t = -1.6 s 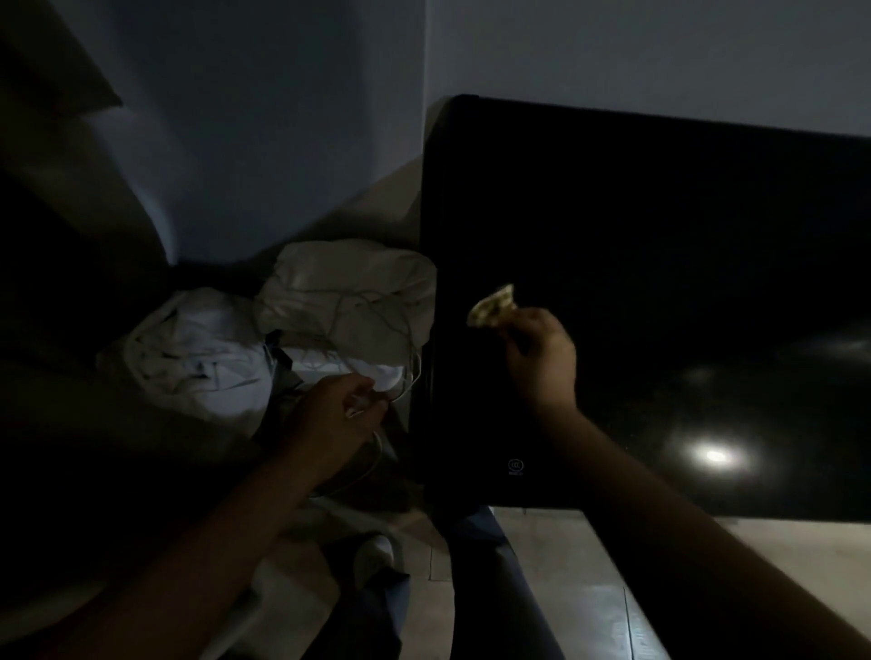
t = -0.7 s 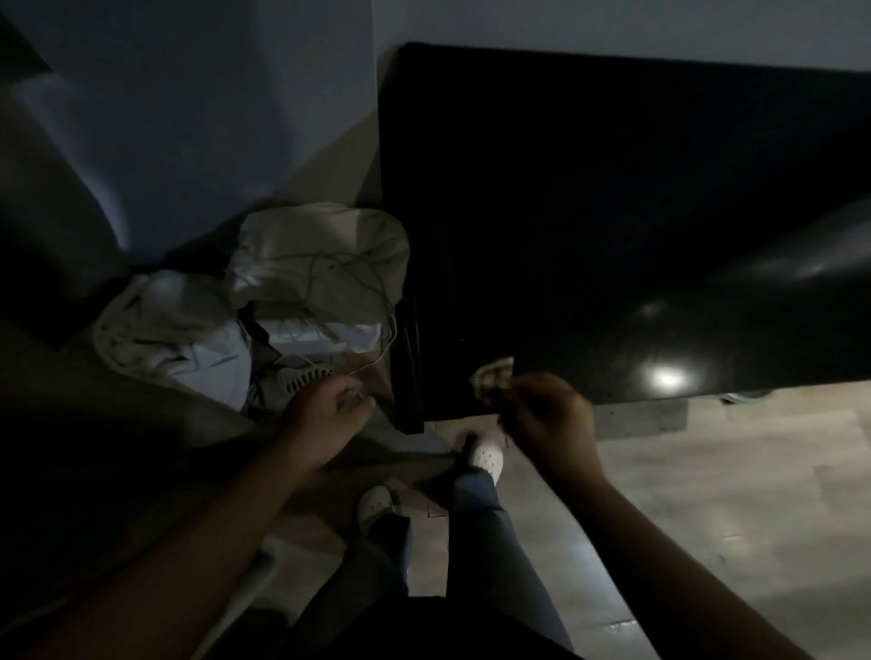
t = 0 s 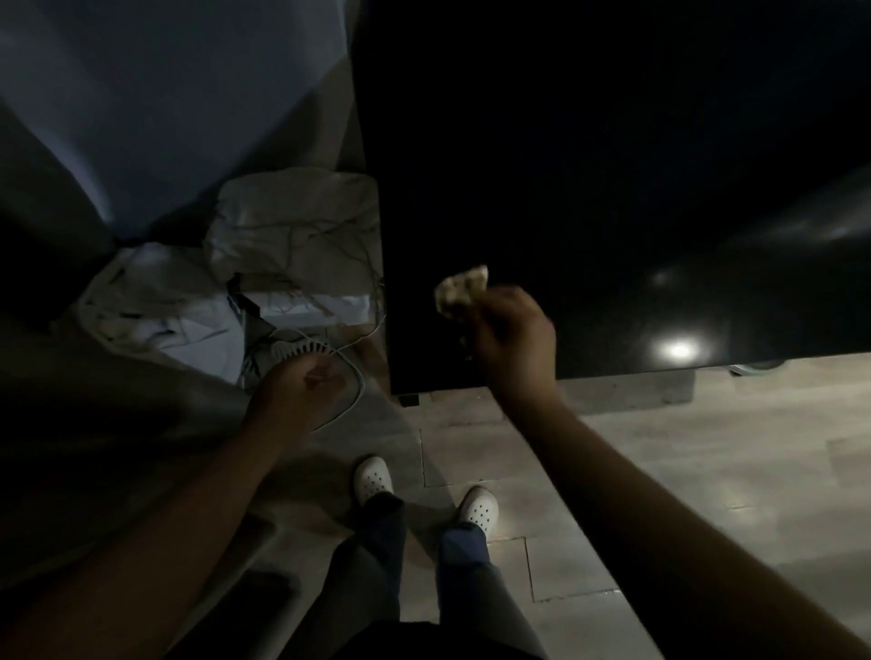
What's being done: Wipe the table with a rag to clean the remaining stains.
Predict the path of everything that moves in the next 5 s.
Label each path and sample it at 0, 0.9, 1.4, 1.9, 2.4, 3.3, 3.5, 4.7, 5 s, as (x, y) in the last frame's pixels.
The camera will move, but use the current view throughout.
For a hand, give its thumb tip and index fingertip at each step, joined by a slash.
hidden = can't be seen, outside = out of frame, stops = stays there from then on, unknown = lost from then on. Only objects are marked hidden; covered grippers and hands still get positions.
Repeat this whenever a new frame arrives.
yellow checkered rag: (461, 293) (393, 368) (431, 329) (418, 261) (412, 8) outside (362, 54) (377, 142) (400, 12)
left hand: (349, 378)/(340, 370) (309, 404)/(302, 397) (300, 386)/(293, 376) (271, 333)/(267, 323) (223, 173)/(218, 164) (307, 55)/(294, 60) (307, 74)/(291, 75) (273, 228)/(269, 225) (288, 211)/(280, 211)
right hand: (471, 315)/(464, 299) (415, 385)/(402, 367) (450, 352)/(442, 340) (428, 274)/(426, 264) (420, 7)/(416, 13) (377, 19)/(366, 6) (381, 68)/(371, 56) (399, 167)/(387, 147) (415, 28)/(415, 21)

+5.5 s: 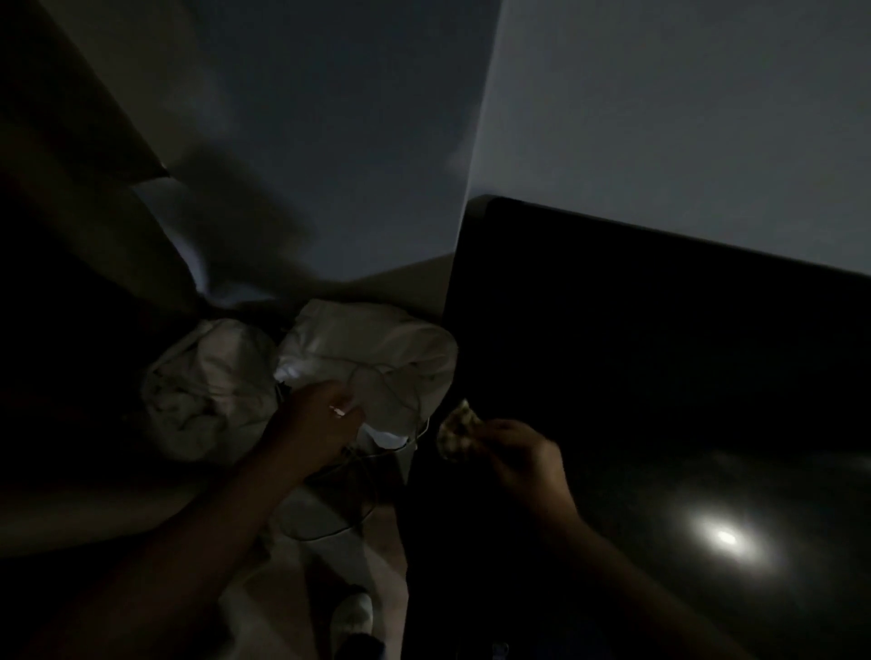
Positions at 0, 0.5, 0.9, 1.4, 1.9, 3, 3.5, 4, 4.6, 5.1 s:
yellow checkered rag: (459, 431) (430, 422) (476, 404) (411, 549) (403, 656) outside hidden hidden hidden hidden
left hand: (358, 407)/(354, 399) (318, 463)/(315, 446) (298, 513)/(297, 498) (292, 552)/(289, 528) (279, 607)/(278, 589) outside/(434, 647) unknown
right hand: (481, 453)/(470, 437) (433, 444)/(432, 433) (484, 422)/(488, 414) (426, 589)/(423, 559) outside outside unknown

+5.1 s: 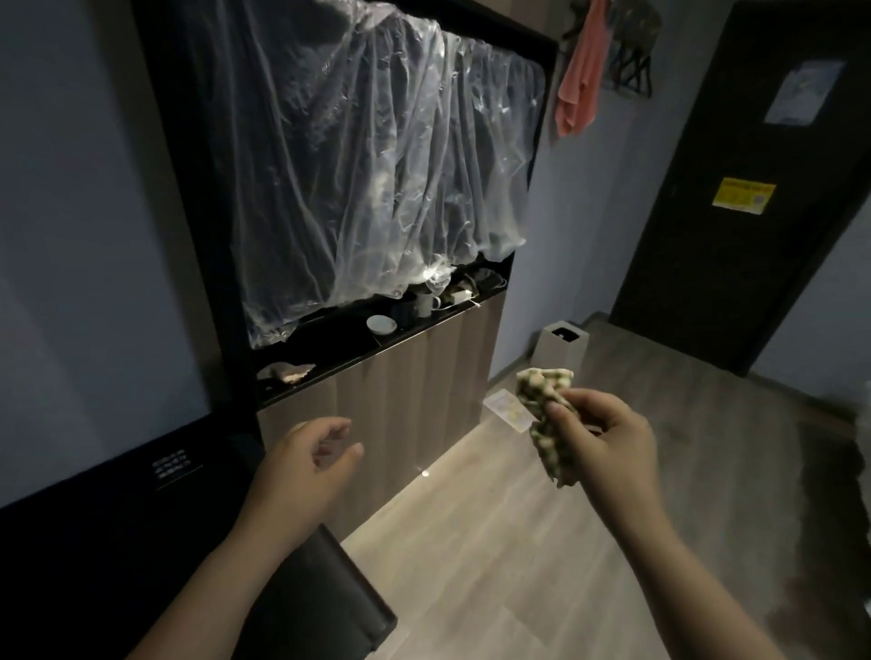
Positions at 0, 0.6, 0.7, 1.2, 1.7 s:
yellow checkered rag: (546, 411) (469, 317) (447, 315) (369, 341) (340, 343)
left hand: (356, 449)/(351, 422) (364, 381)/(354, 371) (355, 373)/(347, 363) (344, 380)/(332, 377) (352, 389)/(341, 387)
right hand: (552, 405)/(550, 393) (470, 315)/(469, 313) (446, 315)/(445, 312) (376, 339)/(369, 342) (345, 339)/(342, 344)

